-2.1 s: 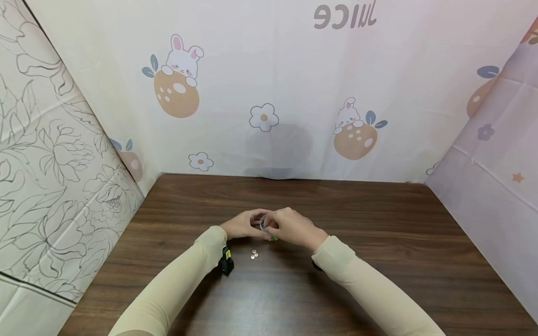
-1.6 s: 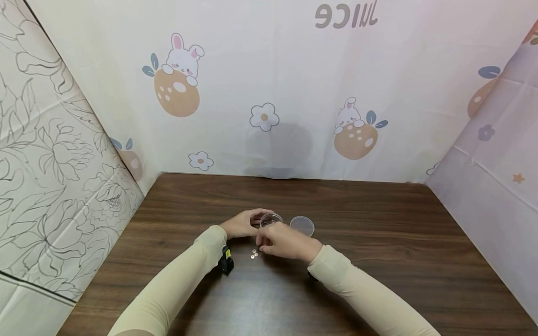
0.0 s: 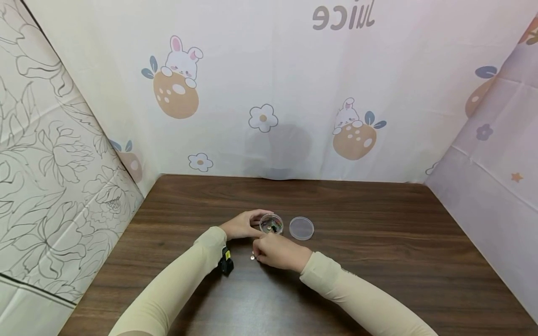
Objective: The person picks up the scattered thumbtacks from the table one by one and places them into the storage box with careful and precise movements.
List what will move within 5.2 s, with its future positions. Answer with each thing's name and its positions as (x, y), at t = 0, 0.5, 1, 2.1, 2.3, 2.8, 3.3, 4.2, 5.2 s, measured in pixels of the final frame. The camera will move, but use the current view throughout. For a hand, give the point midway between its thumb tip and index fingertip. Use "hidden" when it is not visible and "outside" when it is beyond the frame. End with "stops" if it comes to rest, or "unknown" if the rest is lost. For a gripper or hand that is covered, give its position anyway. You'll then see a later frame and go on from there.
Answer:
gold thumbtack: (256, 256) (259, 252) (267, 230) (272, 226) hidden hidden hidden hidden hidden
right hand: (265, 259) (267, 253) (275, 233) (280, 226) (280, 226) (273, 238) unknown

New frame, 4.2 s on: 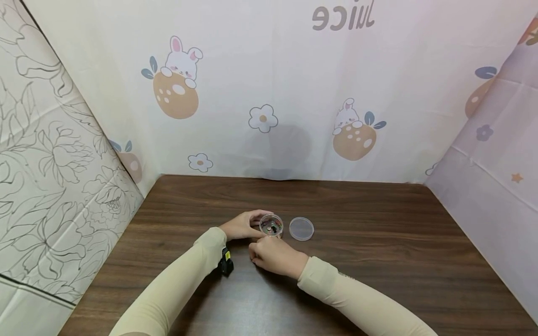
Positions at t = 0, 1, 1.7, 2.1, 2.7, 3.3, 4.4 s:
gold thumbtack: (252, 259) (255, 261) (264, 246) (269, 228) (272, 227) hidden hidden
right hand: (261, 261) (265, 265) (272, 249) (277, 230) (280, 226) (276, 229) (262, 255)

